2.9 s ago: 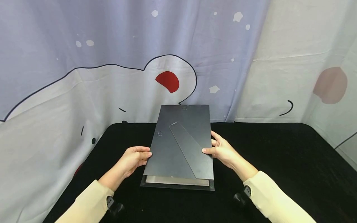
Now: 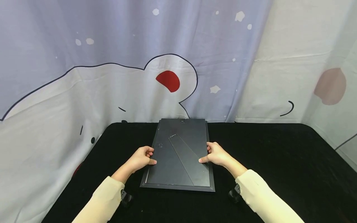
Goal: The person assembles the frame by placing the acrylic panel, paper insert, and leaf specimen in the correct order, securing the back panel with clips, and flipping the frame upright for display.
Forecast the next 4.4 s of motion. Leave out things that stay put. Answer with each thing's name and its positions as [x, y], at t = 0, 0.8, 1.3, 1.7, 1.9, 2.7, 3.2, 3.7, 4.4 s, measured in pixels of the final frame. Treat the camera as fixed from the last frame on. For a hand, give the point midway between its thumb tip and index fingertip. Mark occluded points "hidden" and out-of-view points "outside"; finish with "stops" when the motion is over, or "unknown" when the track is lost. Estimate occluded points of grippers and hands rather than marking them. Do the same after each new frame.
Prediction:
black back panel with stand: [180, 151] [180, 152] [180, 153] [180, 153] [180, 153] [180, 153] [180, 153] [181, 154] [193, 168]
black picture frame with white mat and leaves: [181, 154] [181, 154] [181, 154] [181, 154] [181, 154] [181, 154] [180, 155] [181, 155] [193, 169]
left hand: [154, 156] [152, 154] [153, 157] [153, 157] [153, 157] [152, 157] [154, 159] [156, 160] [164, 175]
right hand: [201, 151] [199, 154] [201, 152] [201, 152] [201, 152] [200, 154] [201, 156] [201, 157] [219, 168]

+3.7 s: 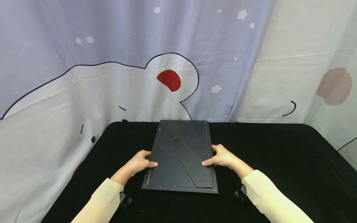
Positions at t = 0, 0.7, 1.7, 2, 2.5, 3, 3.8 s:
black back panel with stand: [182, 154] [194, 168] [199, 176] [199, 176] [199, 176] [198, 176] hidden
black picture frame with white mat and leaves: [182, 155] [194, 169] [199, 177] [199, 177] [199, 177] [198, 177] hidden
left hand: [156, 160] [165, 175] [169, 177] [169, 163] [169, 149] [169, 145] unknown
right hand: [202, 157] [220, 168] [227, 171] [222, 162] [218, 151] [216, 148] unknown

